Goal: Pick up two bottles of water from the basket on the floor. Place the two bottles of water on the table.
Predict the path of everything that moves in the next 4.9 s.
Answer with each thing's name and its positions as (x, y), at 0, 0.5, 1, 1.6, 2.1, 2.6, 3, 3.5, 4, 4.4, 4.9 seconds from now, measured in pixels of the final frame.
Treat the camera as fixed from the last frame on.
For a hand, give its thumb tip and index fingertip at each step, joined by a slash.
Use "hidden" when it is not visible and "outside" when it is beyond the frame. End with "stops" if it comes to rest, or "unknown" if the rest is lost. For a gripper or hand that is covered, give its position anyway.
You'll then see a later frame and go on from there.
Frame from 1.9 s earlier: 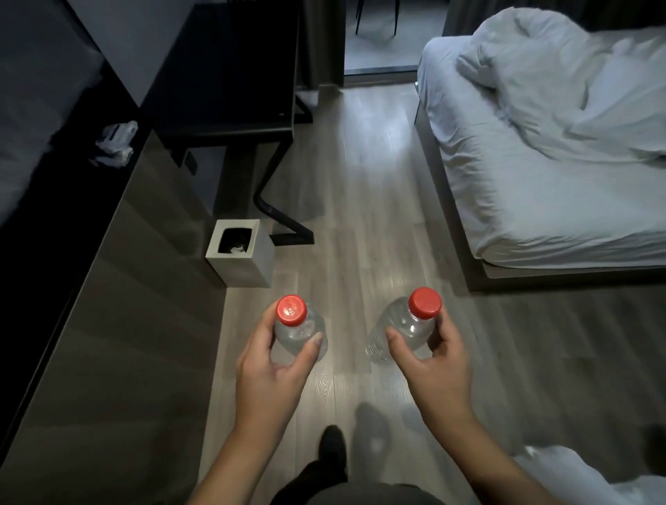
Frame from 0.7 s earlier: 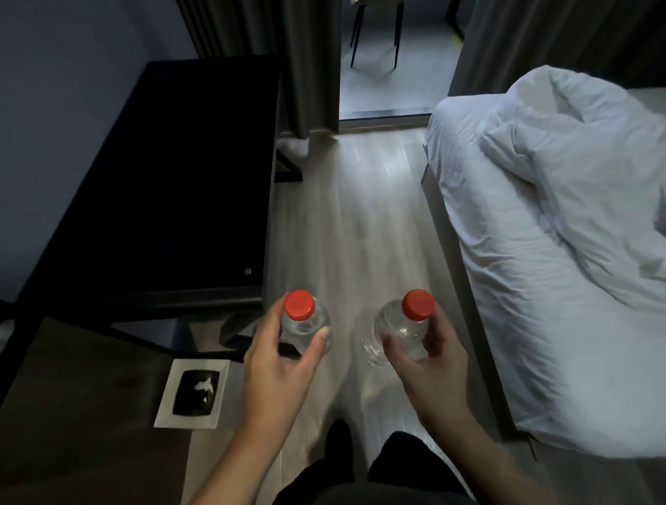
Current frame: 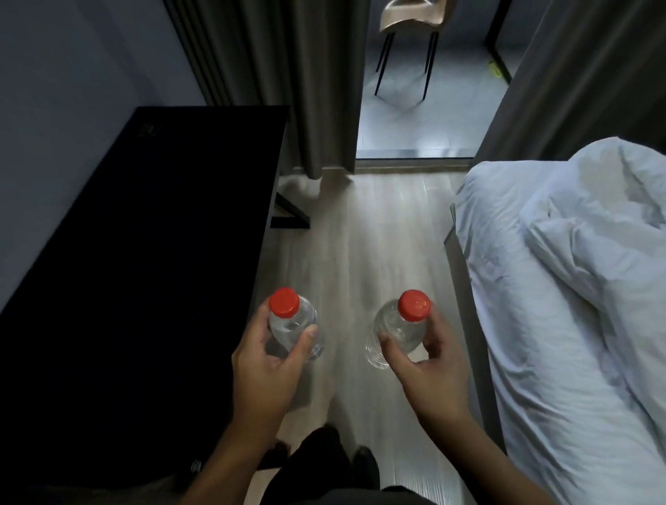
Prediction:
red-capped water bottle: (295, 323) (299, 202) (251, 162) (136, 197) (122, 224) (124, 220) (124, 220) (124, 220) hidden hidden hidden
red-capped water bottle: (398, 328) (365, 182) (295, 118) (151, 136) (129, 164) (126, 166) (126, 166) hidden hidden hidden hidden
left hand: (318, 328)/(294, 298) (309, 165)/(292, 158) (256, 122)/(239, 106) (126, 150)/(94, 148) (105, 176)/(78, 181) (75, 167)/(39, 174) (72, 219)/(36, 231) (265, 391)/(252, 427) outside outside unknown
right hand: (378, 336)/(400, 301) (349, 169)/(365, 155) (283, 116)/(285, 86) (141, 134)/(127, 105) (121, 162)/(104, 141) (75, 126)/(54, 104) (68, 165)/(35, 164) (195, 332)/(153, 350) outside outside unknown

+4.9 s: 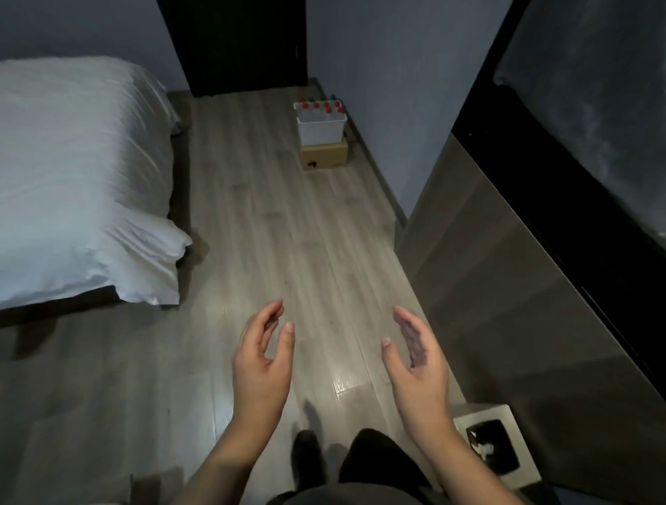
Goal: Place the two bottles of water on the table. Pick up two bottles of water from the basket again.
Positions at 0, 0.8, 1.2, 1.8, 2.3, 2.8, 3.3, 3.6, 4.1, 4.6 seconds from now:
red-capped water bottle: hidden (302, 105) (302, 105) (302, 105) (302, 105) (302, 105) (302, 105) (303, 109) (300, 100) (296, 26)
red-capped water bottle: hidden (307, 113) (307, 113) (307, 113) (307, 113) (307, 113) (307, 113) (305, 114) (307, 108) (308, 36)
left hand: (289, 327)/(283, 303) (243, 114)/(239, 105) (221, 61)/(219, 53) outside outside (285, 75)/(287, 72) (301, 110)/(305, 104) (302, 114)/(309, 106) (302, 107)/(305, 99) (298, 35)/(300, 28)
right hand: (383, 343)/(394, 310) (299, 125)/(304, 104) (270, 70)/(274, 52) (266, 7)/outside (272, 0)/outside (298, 81)/(307, 81) (301, 114)/(310, 115) (299, 115)/(311, 114) (301, 110)/(311, 108) (303, 39)/(316, 37)

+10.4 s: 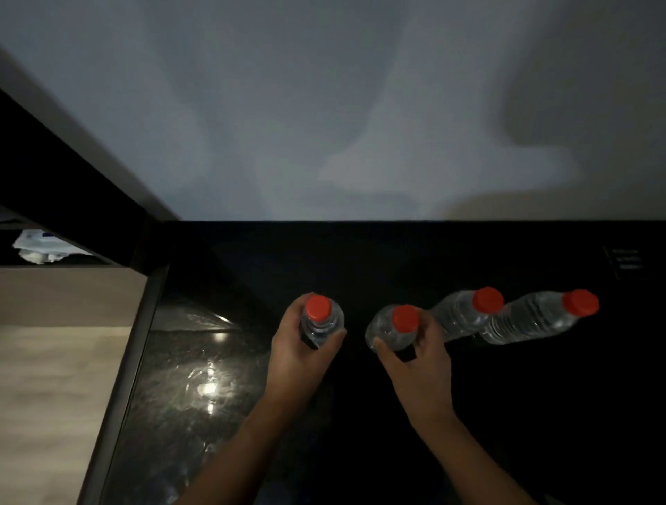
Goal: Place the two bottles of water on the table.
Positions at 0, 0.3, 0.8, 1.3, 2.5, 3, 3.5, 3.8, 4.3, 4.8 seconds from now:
red-capped water bottle: (391, 327) (390, 320) (392, 289) (392, 289) hidden hidden hidden hidden hidden hidden
left hand: (343, 334)/(317, 299) (340, 338)/(307, 298) outside/(138, 495) outside outside outside outside outside outside outside
right hand: (373, 345)/(402, 308) (373, 342)/(408, 297) outside/(316, 420) outside outside outside outside outside outside outside

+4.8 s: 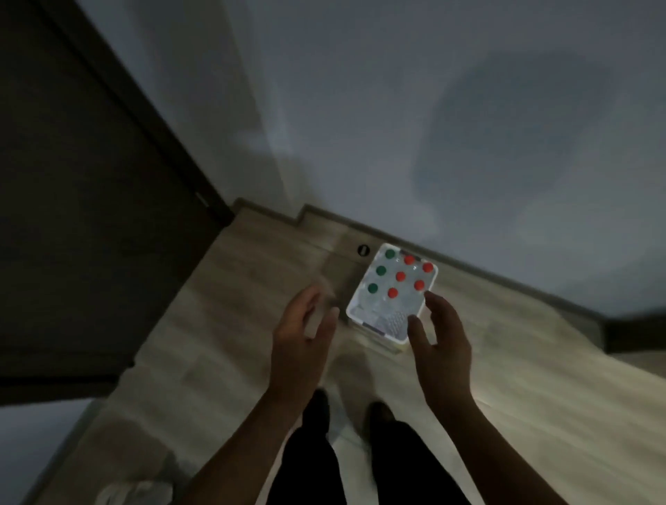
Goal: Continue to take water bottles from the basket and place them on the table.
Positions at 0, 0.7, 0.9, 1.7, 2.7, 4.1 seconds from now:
green-capped water bottle: (371, 296) (371, 296) (371, 293) (476, 240) hidden hidden
red-capped water bottle: (390, 301) (390, 301) (390, 298) (598, 278) hidden hidden
left hand: (335, 309)/(319, 285) (374, 301)/(372, 280) (378, 303)/(373, 279) (486, 268)/(466, 229) outside unknown
right hand: (410, 321)/(424, 295) (381, 304)/(391, 293) (379, 303)/(390, 293) (552, 280)/(611, 262) unknown

